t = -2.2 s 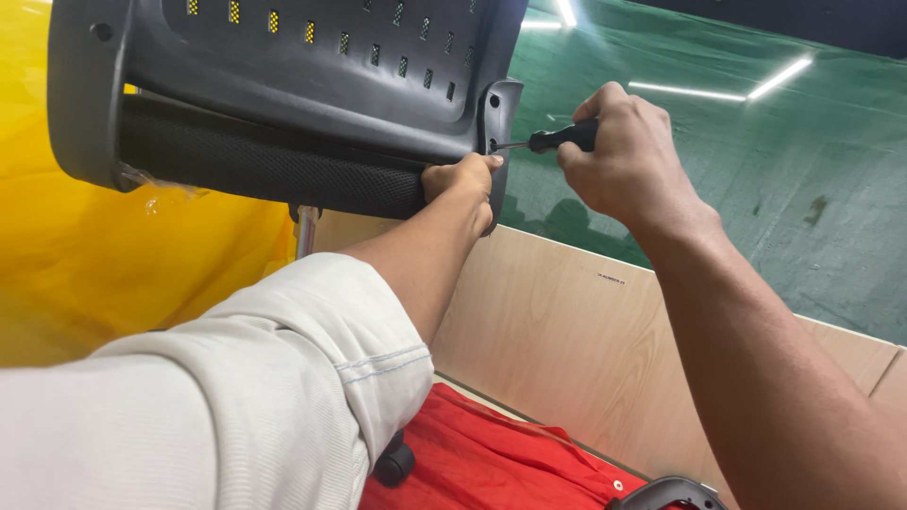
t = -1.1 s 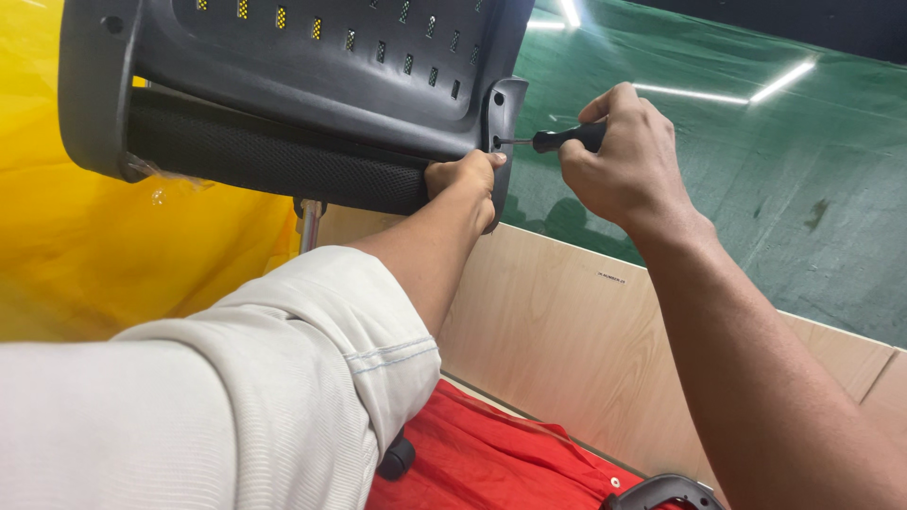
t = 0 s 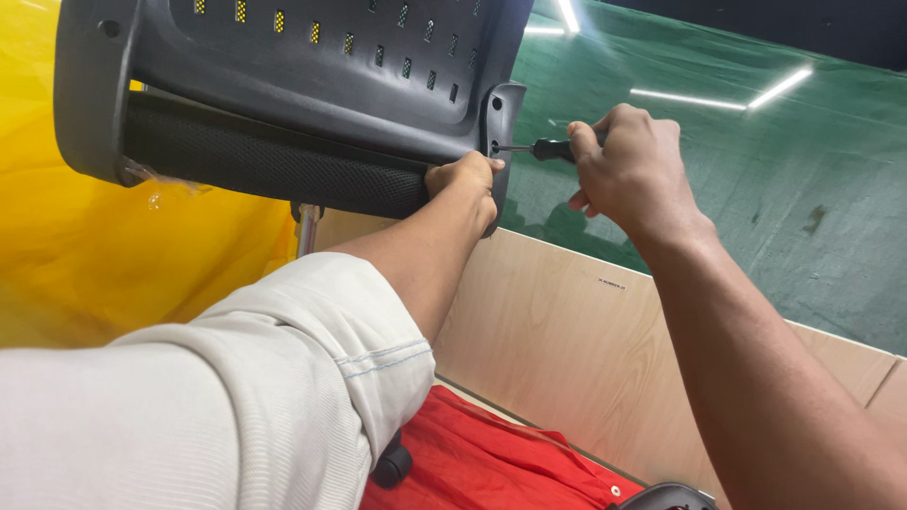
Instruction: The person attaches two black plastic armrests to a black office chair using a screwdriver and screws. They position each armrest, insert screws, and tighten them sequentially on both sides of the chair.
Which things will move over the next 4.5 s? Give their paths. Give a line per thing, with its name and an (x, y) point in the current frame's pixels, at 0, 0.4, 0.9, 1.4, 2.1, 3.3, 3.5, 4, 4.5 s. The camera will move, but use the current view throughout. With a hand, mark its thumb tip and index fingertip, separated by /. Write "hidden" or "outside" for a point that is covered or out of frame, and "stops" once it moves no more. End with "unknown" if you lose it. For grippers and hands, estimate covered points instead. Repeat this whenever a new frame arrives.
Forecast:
black-handled screwdriver: (554, 149) (552, 143) (541, 174) (548, 191) (551, 253) (598, 486) (601, 509) outside (552, 509)
left hand: (500, 165)/(471, 167) (501, 166)/(473, 168) (502, 163)/(469, 177) (494, 163)/(463, 182) (481, 192)/(472, 200) outside/(470, 500) outside outside outside
right hand: (577, 134)/(600, 146) (580, 136)/(598, 138) (549, 176)/(570, 197) (569, 205)/(574, 217) (566, 266)/(552, 279) (575, 492)/(567, 500) outside outside outside

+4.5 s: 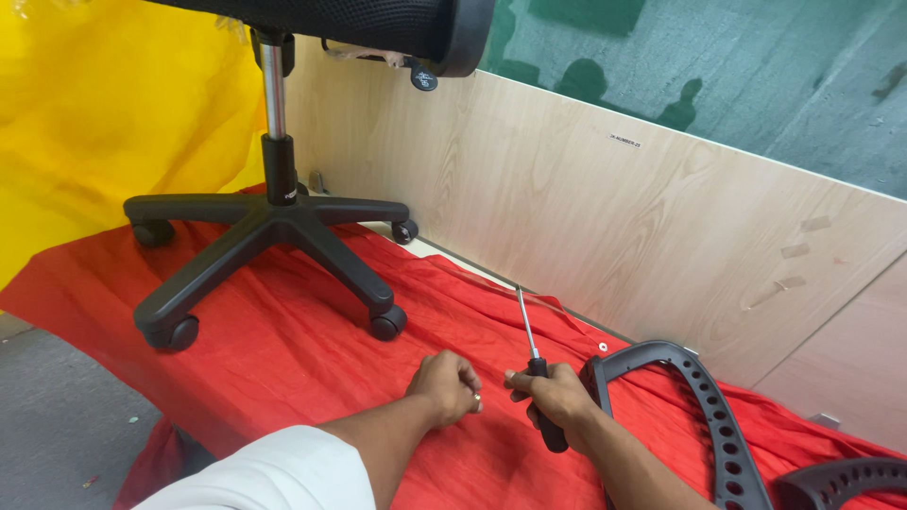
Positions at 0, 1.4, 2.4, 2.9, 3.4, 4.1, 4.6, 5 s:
black-handled screwdriver: (537, 368) (569, 59) outside outside outside outside outside outside
small metal screw: (476, 398) (496, 58) outside outside outside outside outside outside
left hand: (476, 402)/(470, 393) outside outside outside outside outside stops
right hand: (509, 375)/(515, 392) (508, 68)/(510, 72) outside outside outside outside outside outside

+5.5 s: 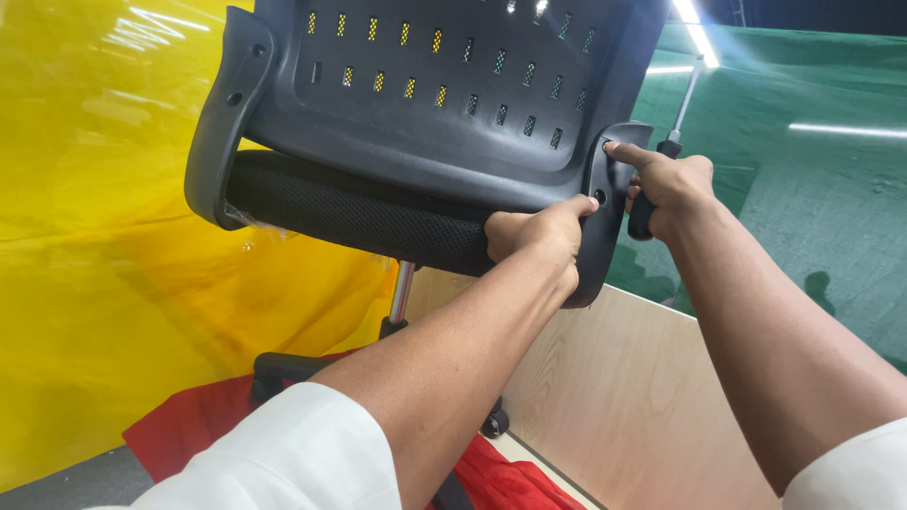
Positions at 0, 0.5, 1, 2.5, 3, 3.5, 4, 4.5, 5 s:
black-handled screwdriver: (669, 147) (661, 177) (663, 160) (681, 190) (659, 215) (636, 191) (635, 194) (658, 180) (653, 162)
left hand: (591, 202)/(557, 225) (557, 177)/(541, 217) (595, 182)/(550, 219) (598, 209)/(549, 229) (596, 207)/(542, 228) (601, 205)/(548, 226) (595, 211)/(550, 229) stops
right hand: (611, 148)/(637, 170) (613, 147)/(615, 181) (617, 137)/(615, 174) (695, 213)/(699, 190) (671, 216)/(664, 229) (631, 195)/(624, 206) (636, 194)/(628, 205) (677, 207)/(688, 179) (669, 176)/(683, 149)

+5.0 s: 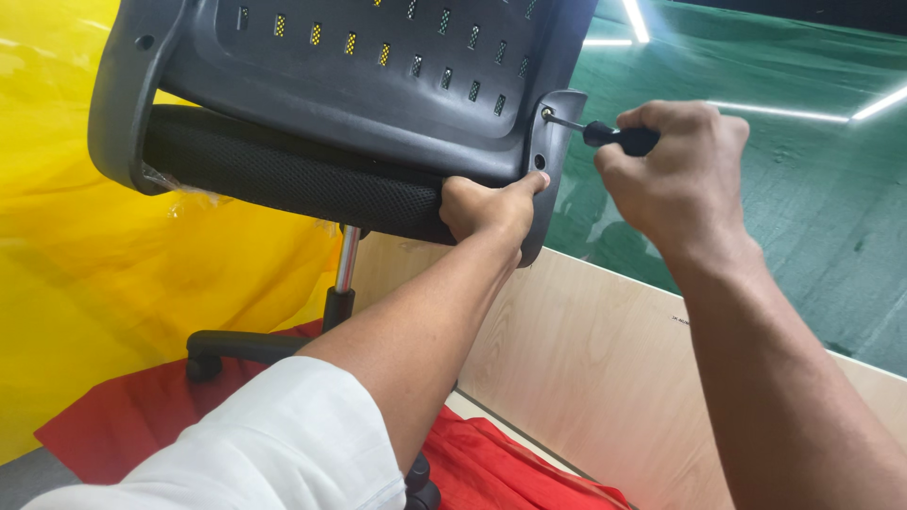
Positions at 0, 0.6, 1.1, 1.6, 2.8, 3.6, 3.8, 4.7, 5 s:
black-handled screwdriver: (601, 135) (601, 103) (596, 107) (606, 97) (606, 97) (609, 110) stops
right hand: (615, 149)/(627, 123) (616, 97)/(641, 81) (611, 95)/(640, 88) (621, 87)/(653, 65) (626, 88)/(646, 83) (646, 77)/(650, 124) (642, 69)/(657, 72) (641, 85)/(667, 95) (639, 88)/(670, 84)

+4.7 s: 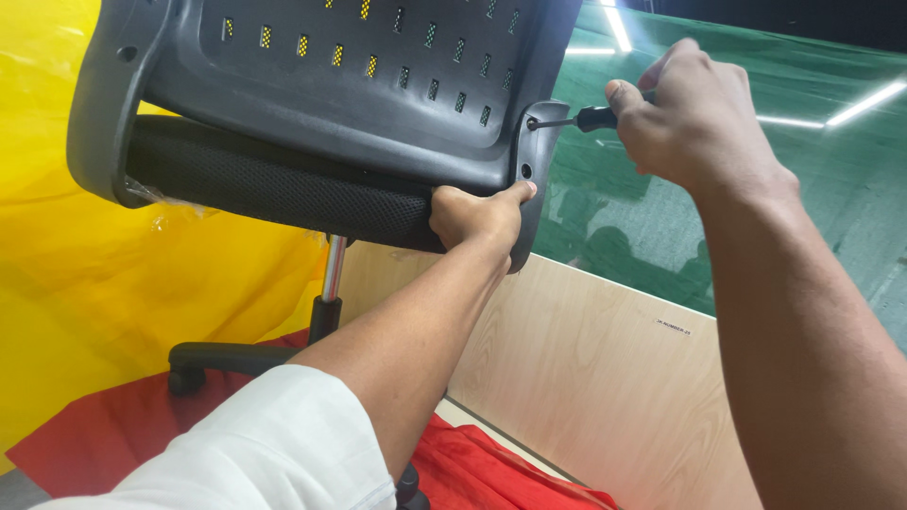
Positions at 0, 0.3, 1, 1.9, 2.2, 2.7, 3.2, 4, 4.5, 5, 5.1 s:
black-handled screwdriver: (592, 118) (594, 111) (592, 110) (585, 111) (585, 114) (576, 135) (589, 127) (588, 122) (589, 111) stops
right hand: (620, 90)/(646, 100) (619, 94)/(648, 90) (615, 77)/(638, 125) (609, 98)/(638, 102) (603, 91)/(637, 77) (595, 119)/(627, 112) (610, 109)/(632, 135) (614, 106)/(638, 110) (609, 97)/(635, 100) (612, 100)/(637, 82) (608, 107)/(632, 86)

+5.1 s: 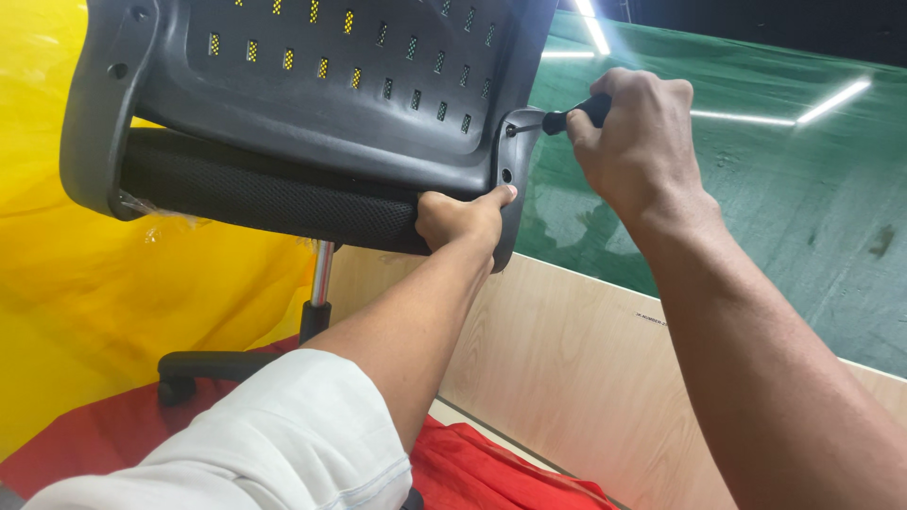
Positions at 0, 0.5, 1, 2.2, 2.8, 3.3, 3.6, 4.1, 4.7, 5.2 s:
right hand: (577, 116)/(598, 96) (561, 125)/(590, 110) (563, 116)/(587, 111) (576, 110)/(605, 111) (585, 122)/(614, 113) (574, 140)/(616, 118) (584, 120)/(606, 138) (588, 109)/(603, 133) (582, 107)/(605, 125) (585, 126)/(609, 131)

